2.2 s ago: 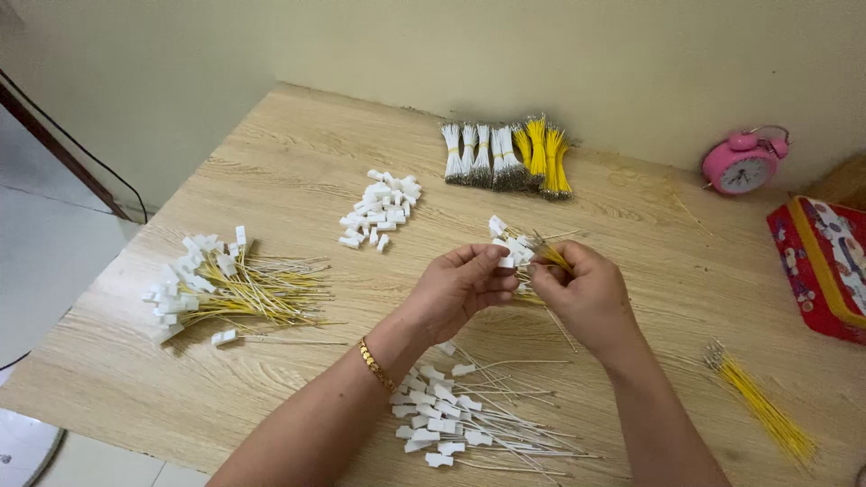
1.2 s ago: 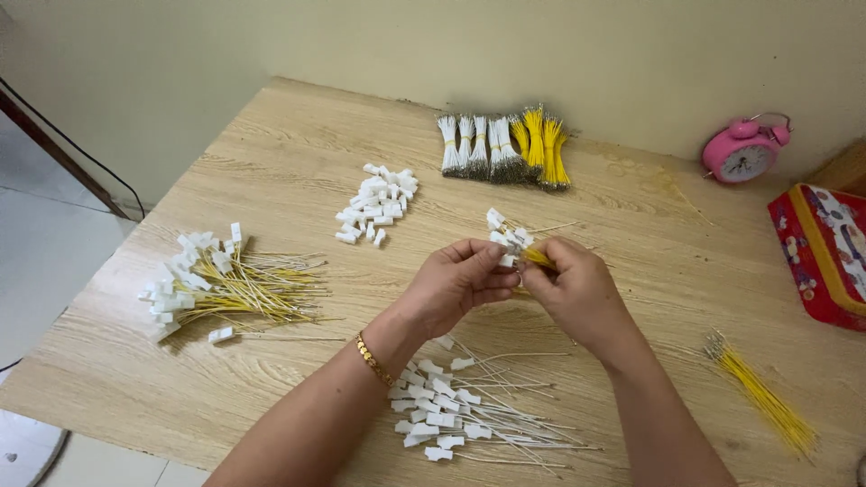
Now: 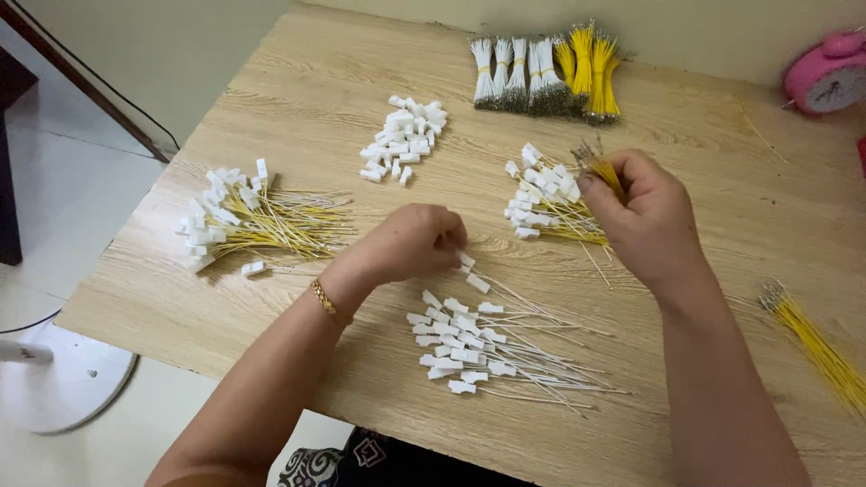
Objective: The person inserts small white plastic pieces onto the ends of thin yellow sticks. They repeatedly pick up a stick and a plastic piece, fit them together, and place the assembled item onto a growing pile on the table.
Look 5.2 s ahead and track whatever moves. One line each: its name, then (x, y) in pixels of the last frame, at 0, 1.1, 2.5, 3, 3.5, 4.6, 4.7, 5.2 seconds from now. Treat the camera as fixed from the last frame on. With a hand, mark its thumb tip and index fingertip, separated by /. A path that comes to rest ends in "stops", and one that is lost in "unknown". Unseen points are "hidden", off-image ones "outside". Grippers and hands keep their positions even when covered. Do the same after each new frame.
small bunch of yellow wires: (605, 172) (583, 185) (590, 168) (584, 175) (571, 178) stops
white connector with wire: (463, 258) (527, 186) hidden hidden hidden hidden hidden hidden
white connector with wire: hidden (450, 263) (455, 260) (490, 214) (533, 167) stops
left hand: (449, 260)/(459, 252) (525, 190)/(528, 172) (453, 270)/(459, 250) (488, 226)/(494, 208) (537, 177)/(539, 168) (534, 177)/(535, 179) stops
right hand: (586, 186)/(585, 185) (576, 202)/(562, 211) (582, 191)/(580, 196) (571, 190)/(571, 186) (559, 193)/(559, 190) (551, 199)/(555, 191) (549, 186)/(557, 187) (547, 193)/(553, 192)

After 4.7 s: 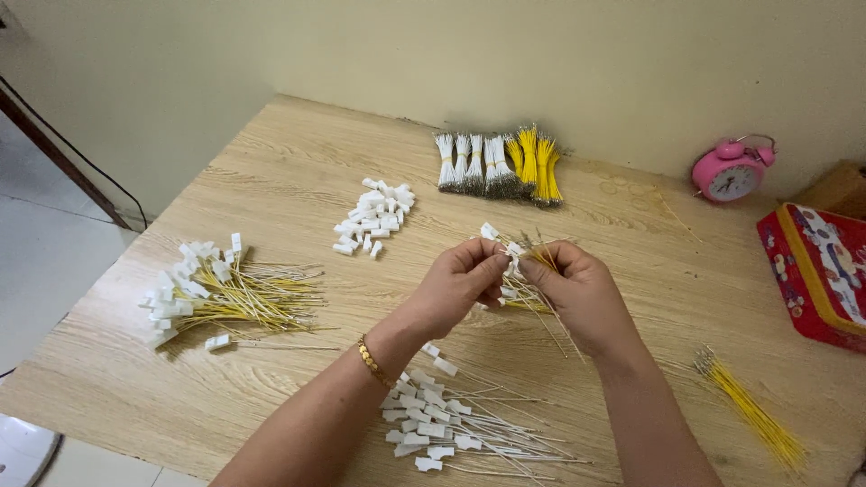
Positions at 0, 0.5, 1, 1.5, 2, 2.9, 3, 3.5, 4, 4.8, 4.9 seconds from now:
small bunch of yellow wires: (543, 257) (539, 259) (550, 248) (559, 255) (557, 258) (544, 264) (542, 263) (538, 268) (539, 260) (561, 252) (553, 259)
white connector with wire: (430, 349) (430, 349) (430, 349) (430, 349) (430, 349) (430, 349) (430, 349) (430, 349) (430, 349) (449, 337) (458, 314)
left hand: (505, 256)/(507, 260) (506, 258)/(506, 262) (507, 260)/(509, 263) (493, 249)/(505, 245) (491, 254)/(505, 244) (498, 258)/(509, 251) (500, 261)/(511, 254) (498, 258)/(509, 249) (497, 260)/(507, 250) (438, 344)/(441, 331) (445, 321)/(446, 309)
right hand: (521, 266)/(527, 267) (519, 272)/(524, 271) (533, 253)/(536, 255) (532, 266)/(538, 268) (535, 272)/(539, 273) (533, 277)/(533, 276) (532, 277)/(529, 276) (533, 281)/(525, 279) (535, 277)/(529, 279) (554, 264)/(550, 257) (540, 274)/(542, 268)

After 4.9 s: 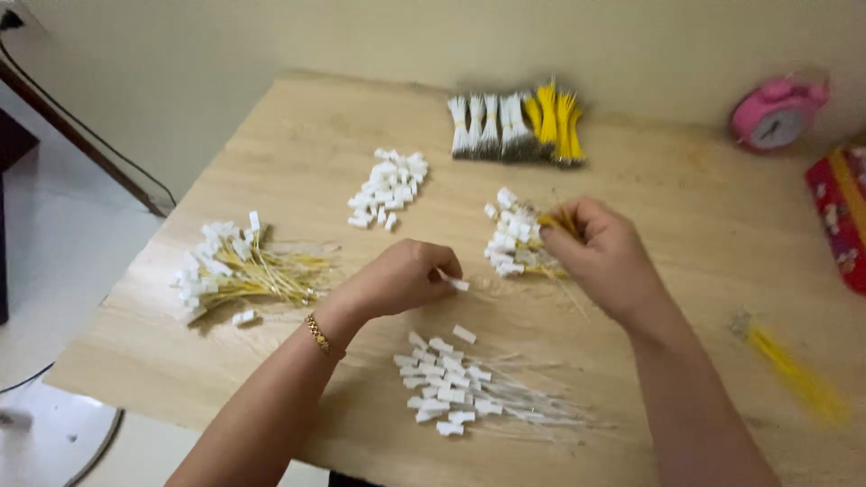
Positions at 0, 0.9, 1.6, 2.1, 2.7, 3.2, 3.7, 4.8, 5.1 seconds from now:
small bunch of yellow wires: (558, 223) (562, 228) (545, 227) (558, 214) (562, 214) (540, 227) (544, 224) (542, 220) (541, 217)
white connector with wire: (459, 284) (505, 226) (511, 232) hidden hidden hidden hidden hidden hidden
white connector with wire: (464, 334) (464, 334) (464, 334) (464, 334) (497, 261) (517, 226) (515, 232) stops
left hand: (450, 292)/(451, 280) (489, 223)/(502, 216) (496, 225)/(509, 219) (496, 291)/(497, 255) (486, 273)/(493, 255) (506, 221)/(510, 218) (503, 224)/(507, 226) (490, 214)/(502, 217) (491, 214)/(503, 217)
right hand: (544, 239)/(547, 233) (541, 245)/(542, 240) (535, 244)/(532, 245) (553, 232)/(556, 237) (549, 232)/(552, 222) (524, 247)/(523, 243) (521, 240)/(520, 230) (529, 235)/(522, 239) (532, 232)/(525, 239)

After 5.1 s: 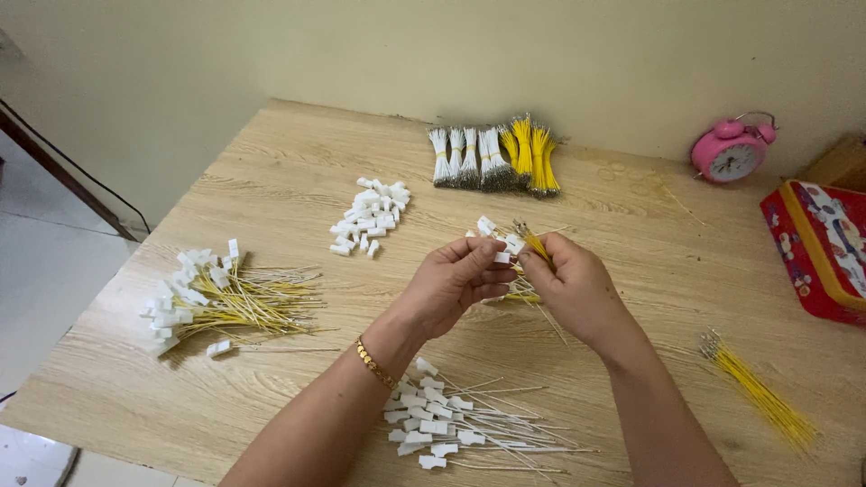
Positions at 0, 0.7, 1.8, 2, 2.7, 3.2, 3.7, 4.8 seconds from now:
pile of white wires with connectors: (448, 415) (448, 415) (485, 365) (469, 370) stops
white connector with wire: hidden hidden (474, 324) (476, 327) (508, 264) (501, 258) stops
left hand: (488, 242)/(498, 245) (499, 283)/(478, 224) (462, 330)/(473, 308) (475, 337)/(482, 320) (503, 264)/(505, 254) (496, 254)/(497, 258) (487, 244)/(492, 249) (491, 252)/(495, 250)

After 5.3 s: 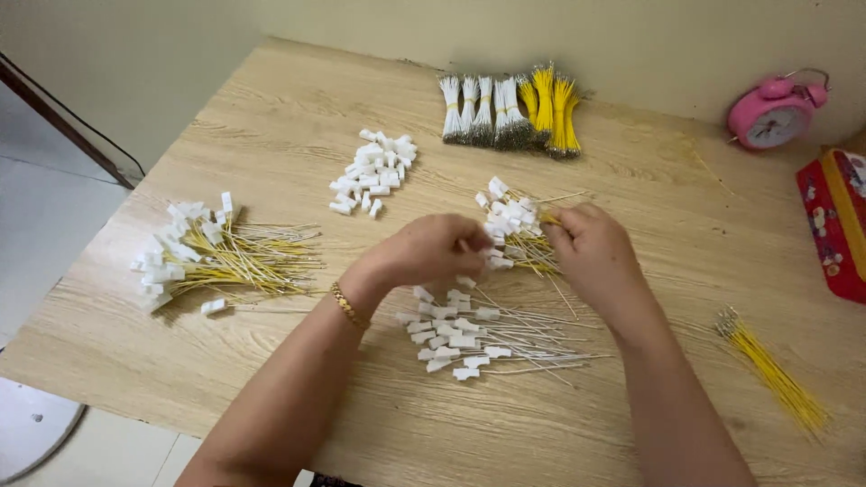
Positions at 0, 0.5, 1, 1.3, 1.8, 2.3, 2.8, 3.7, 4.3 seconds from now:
small bunch of yellow wires: (549, 219) (576, 198) (546, 226) (563, 216) (547, 223) (541, 221) (576, 203) (547, 229) (578, 203)
white connector with wire: (465, 281) (495, 257) (511, 221) (502, 216) (513, 220) (515, 220) hidden hidden hidden
left hand: (486, 280)/(488, 259) (482, 252)/(489, 247) (505, 223)/(507, 216) (490, 205)/(497, 201) (500, 215)/(504, 210) (500, 215)/(503, 212) (508, 295)/(501, 282) (511, 308)/(514, 305) (501, 322)/(506, 311)
right hand: (550, 232)/(544, 227) (564, 205)/(561, 209) (531, 240)/(527, 229) (538, 229)/(537, 223) (527, 234)/(524, 238) (527, 230)/(523, 235) (565, 213)/(566, 225) (529, 247)/(541, 245) (573, 217)/(568, 220)

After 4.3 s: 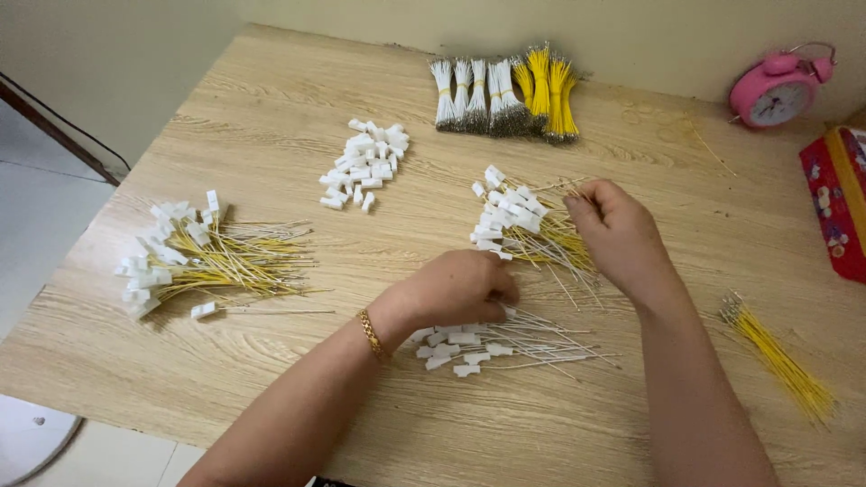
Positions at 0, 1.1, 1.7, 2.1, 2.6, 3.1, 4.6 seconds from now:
small bunch of yellow wires: (579, 193) (567, 216) (554, 221) (553, 219) (558, 210) (558, 206) (565, 208)
white connector with wire: (507, 310) (509, 215) (510, 220) (512, 222) hidden hidden hidden
white connector with wire: hidden (477, 290) (477, 290) (477, 290) (477, 290) (485, 285) (519, 221)
left hand: (502, 319)/(507, 306) (498, 222)/(506, 202) (499, 224)/(509, 204) (502, 227)/(510, 208) (494, 276)/(491, 241) (485, 290)/(482, 278) (512, 221)/(514, 218)
right hand: (574, 208)/(569, 211) (541, 228)/(540, 216) (538, 236)/(533, 229) (533, 233)/(529, 232) (550, 221)/(553, 231) (553, 216)/(554, 206) (540, 209)/(534, 208)

